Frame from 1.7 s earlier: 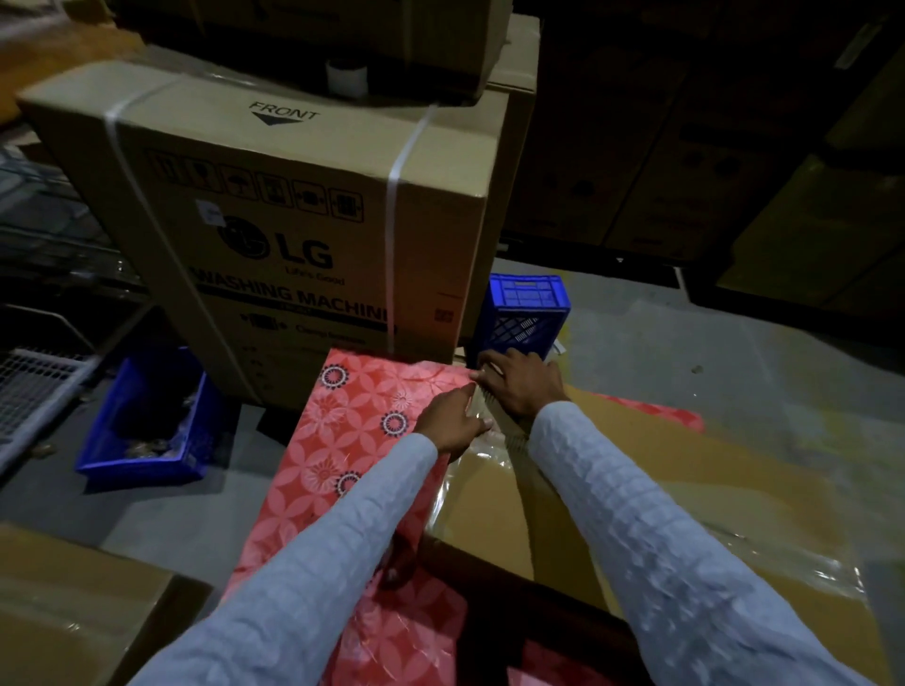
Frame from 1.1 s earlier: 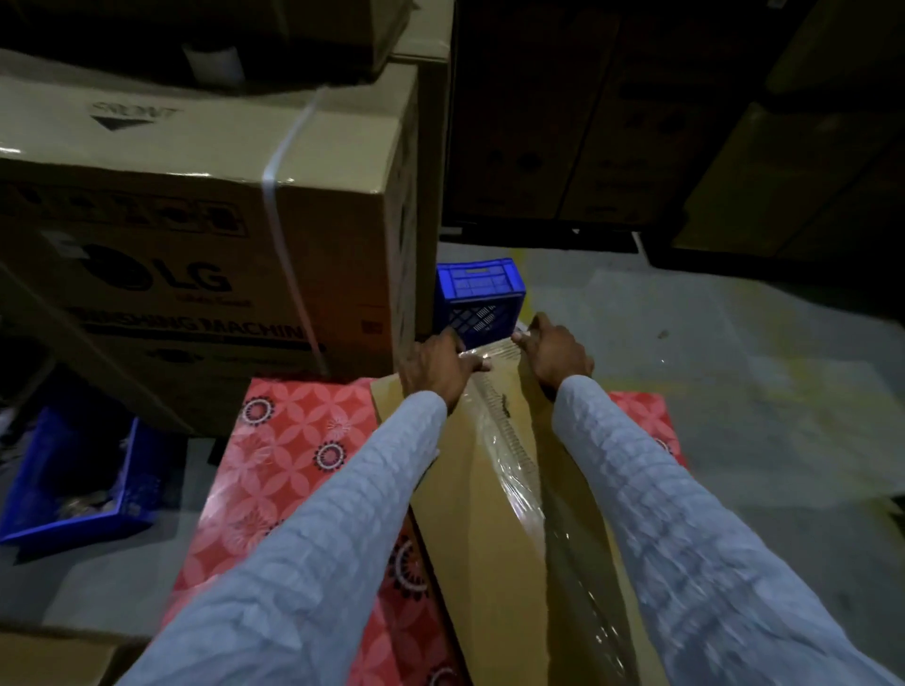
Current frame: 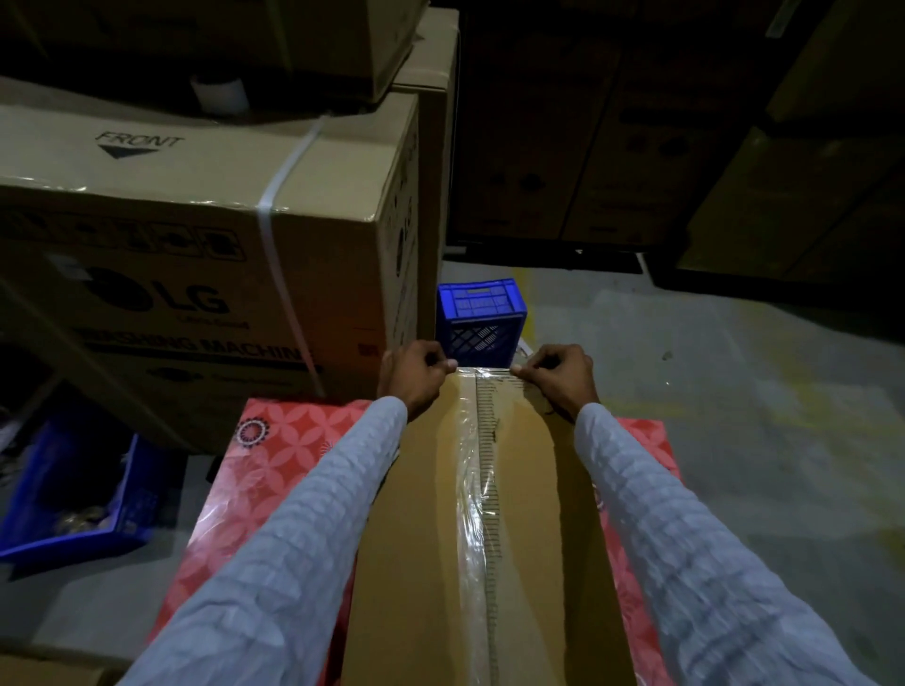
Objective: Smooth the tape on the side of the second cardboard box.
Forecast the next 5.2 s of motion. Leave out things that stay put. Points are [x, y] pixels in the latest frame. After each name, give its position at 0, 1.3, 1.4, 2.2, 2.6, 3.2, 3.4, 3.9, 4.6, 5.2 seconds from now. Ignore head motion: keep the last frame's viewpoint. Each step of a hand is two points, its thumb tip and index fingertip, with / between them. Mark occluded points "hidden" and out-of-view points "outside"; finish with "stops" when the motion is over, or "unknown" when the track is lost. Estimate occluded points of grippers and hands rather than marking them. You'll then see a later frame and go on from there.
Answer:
long brown cardboard box: [484, 545] [524, 572] [526, 574] [587, 567] [617, 634] outside outside [620, 658] [567, 679] outside
red tape dispenser: [232, 684] [232, 684] [232, 684] [232, 684] [232, 684] [232, 684] [232, 684] [232, 684] [232, 684] outside
left hand: [454, 361]/[448, 370] [467, 421]/[461, 419] [490, 417]/[483, 415] [514, 447]/[510, 445] [378, 507]/[375, 493] [389, 513]/[363, 489] [411, 492]/[392, 472] [444, 422]/[438, 408] [399, 450]/[408, 440] outside/[212, 682]
right hand: [512, 368]/[525, 373] [565, 357]/[573, 363] [592, 366]/[600, 373] [648, 460]/[645, 428] [433, 497]/[441, 471] [446, 507]/[467, 489] [469, 502]/[492, 490] [468, 451]/[492, 438] [404, 479]/[421, 447] [282, 537]/[308, 532]

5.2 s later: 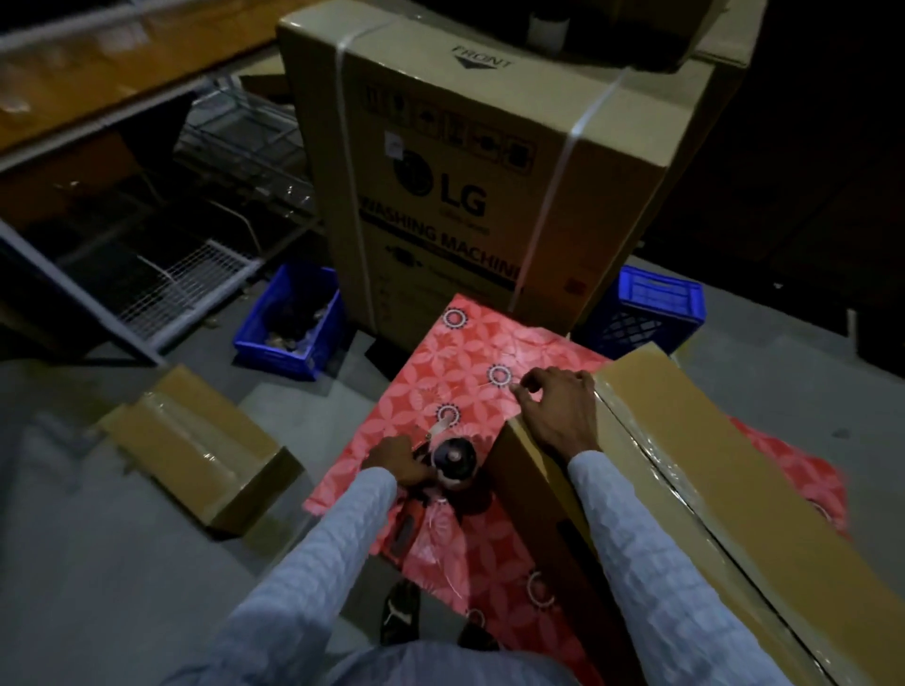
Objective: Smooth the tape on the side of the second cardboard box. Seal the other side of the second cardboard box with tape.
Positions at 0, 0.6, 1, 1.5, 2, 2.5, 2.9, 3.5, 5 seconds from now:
long brown cardboard box: [693, 523] [696, 536] [731, 558] stops
red tape dispenser: [438, 463] [434, 455] [437, 356] [552, 290] [587, 293] [587, 296] [591, 303] [573, 346] [554, 368]
left hand: [438, 479]/[414, 463] [425, 483]/[418, 485] [456, 402]/[444, 412] [564, 351]/[553, 352] [590, 353]/[574, 345] [584, 357]/[571, 334] [592, 358]/[579, 367] [551, 412]/[550, 416] [543, 429]/[538, 434]
right hand: [515, 382]/[525, 390] [531, 373]/[535, 380] [600, 367]/[614, 362] [637, 310]/[618, 324] [639, 329]/[639, 327] [631, 321]/[627, 322] [641, 326]/[634, 321] [650, 337]/[651, 337] [650, 359]/[663, 359]

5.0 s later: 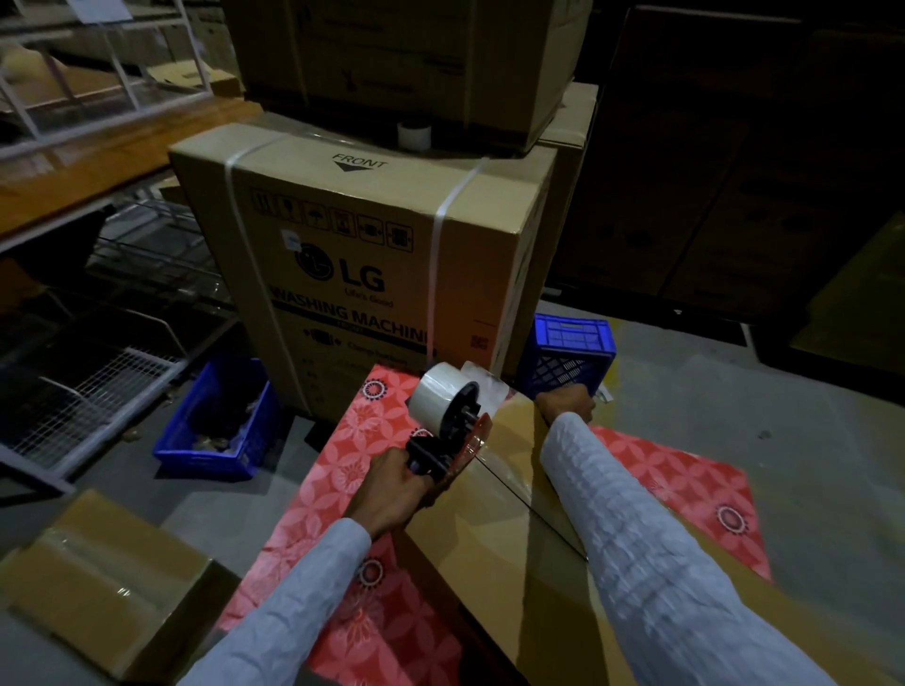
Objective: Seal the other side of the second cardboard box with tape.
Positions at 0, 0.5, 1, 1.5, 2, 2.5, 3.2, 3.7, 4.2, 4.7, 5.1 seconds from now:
long brown cardboard box: [615, 580] [608, 591] [593, 587] [621, 625] [622, 659] [581, 663] [553, 659] [559, 649] [572, 642] [575, 656] outside
red tape dispenser: [452, 420] [448, 415] [441, 413] [454, 422] [413, 463] [380, 476] [370, 482] [350, 517] [365, 514] [361, 533] [356, 526]
left hand: [434, 483]/[431, 488] [429, 482]/[422, 487] [430, 467]/[420, 476] [423, 482]/[421, 491] [372, 535]/[356, 535] [344, 549]/[335, 545] [342, 561]/[327, 558] [317, 596]/[294, 602] [329, 591]/[321, 598] [331, 609]/[324, 617] [329, 598]/[327, 601]
right hand: [539, 397]/[552, 395] [506, 393]/[517, 389] [492, 412]/[491, 399] [491, 440]/[499, 419] [491, 447]/[493, 414] [449, 482]/[455, 461] [432, 477]/[456, 460] [448, 485]/[453, 438] [451, 477]/[447, 454] [441, 471]/[442, 459] [328, 519]/[390, 501]

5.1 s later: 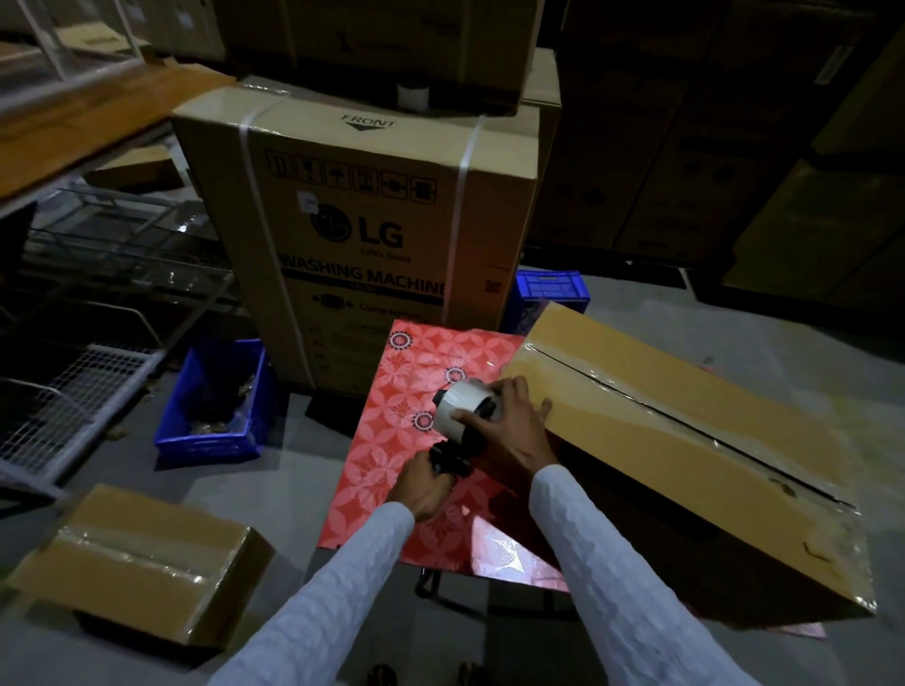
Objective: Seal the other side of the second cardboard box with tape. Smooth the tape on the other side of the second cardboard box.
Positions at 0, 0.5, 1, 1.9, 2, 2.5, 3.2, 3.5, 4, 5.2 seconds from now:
long brown cardboard box: [679, 446] [675, 443] [674, 444] [671, 435] [675, 434] [676, 442] [690, 438] [691, 436] [682, 430] [679, 422]
red tape dispenser: [461, 421] [469, 426] [454, 446] [433, 435] stops
left hand: [449, 479]/[450, 480] [459, 481]/[460, 480] [435, 499]/[427, 506] [419, 471]/[392, 439] [426, 445]/[410, 409] [468, 411]/[467, 410] [481, 416]/[483, 419] [483, 416]/[488, 417] [478, 408]/[478, 413] [483, 387]/[477, 397]
right hand: [456, 406]/[485, 398] [451, 419]/[492, 414] [461, 416]/[480, 406] [497, 418]/[506, 400] [496, 417]/[506, 402] [492, 425]/[502, 404] [498, 422]/[506, 405] [500, 419]/[505, 403] [501, 416]/[507, 400] [500, 425]/[506, 404]

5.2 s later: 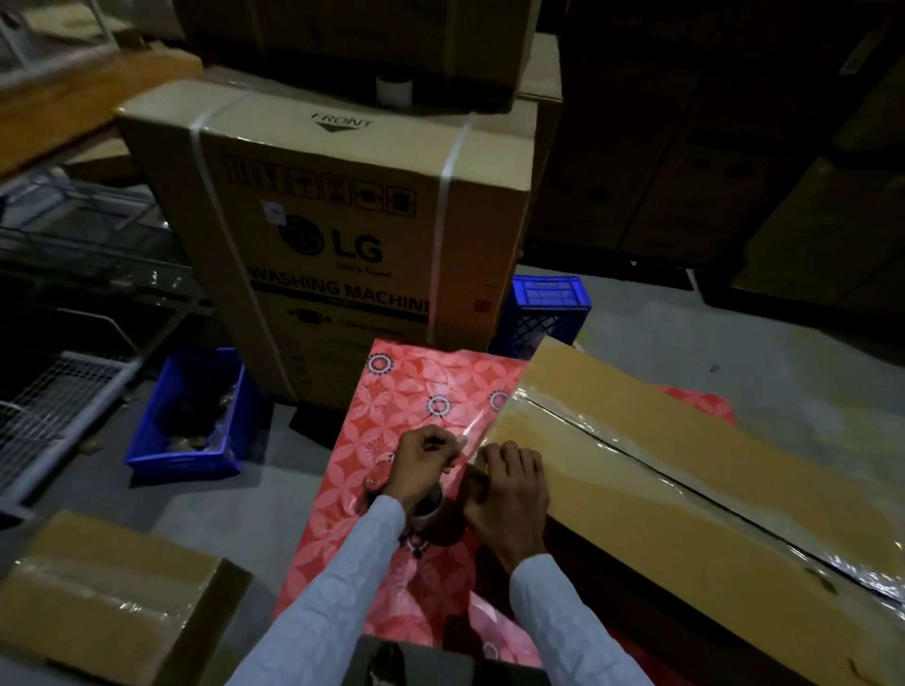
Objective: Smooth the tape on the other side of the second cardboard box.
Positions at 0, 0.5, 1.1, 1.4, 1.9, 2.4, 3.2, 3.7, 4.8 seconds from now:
long brown cardboard box: [693, 502] [718, 512] [713, 505] [710, 507] [702, 504] [690, 511] [694, 514] [680, 513] [678, 487]
left hand: [462, 440]/[455, 453] [472, 460]/[476, 450] [499, 422]/[500, 431] [511, 417]/[515, 440] [511, 406]/[518, 416] [505, 411]/[508, 415] [514, 387]/[522, 394] [511, 383]/[514, 353] [529, 402]/[532, 396]
right hand: [481, 490]/[489, 465] [487, 460]/[494, 445] [533, 412]/[539, 398] [525, 403]/[555, 376] [517, 414]/[543, 382] [512, 423]/[538, 388] [515, 422]/[530, 400] [523, 390]/[548, 360] [529, 367]/[526, 353]

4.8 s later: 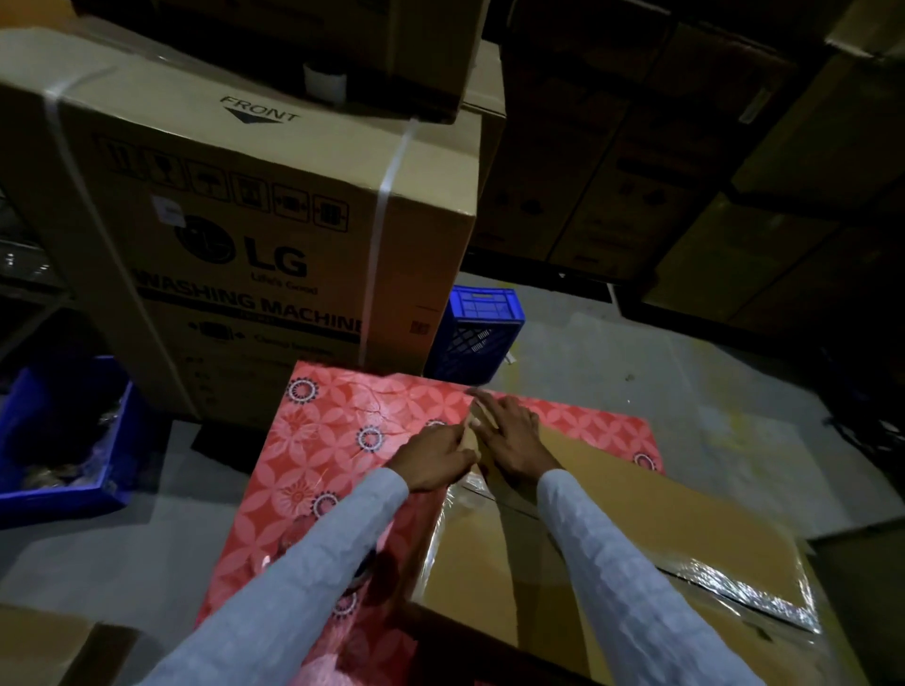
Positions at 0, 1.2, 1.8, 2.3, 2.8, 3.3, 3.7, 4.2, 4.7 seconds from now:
long brown cardboard box: [622, 552] [524, 487] [525, 495] [526, 493] [520, 491] [518, 492] [522, 489] [528, 485] [528, 485]
left hand: [472, 458]/[474, 447] [548, 351]/[537, 356] [517, 359]/[515, 360] [509, 351]/[501, 352] [490, 340]/[478, 346] [480, 338]/[473, 356] [463, 337]/[465, 349] [494, 395]/[489, 367] [528, 480]/[521, 446]
right hand: [472, 415]/[468, 397] [569, 357]/[571, 361] [559, 365]/[561, 366] [528, 358]/[535, 363] [512, 351]/[515, 355] [492, 347]/[492, 351] [498, 344]/[493, 348] [514, 391]/[519, 363] [543, 489]/[545, 451]

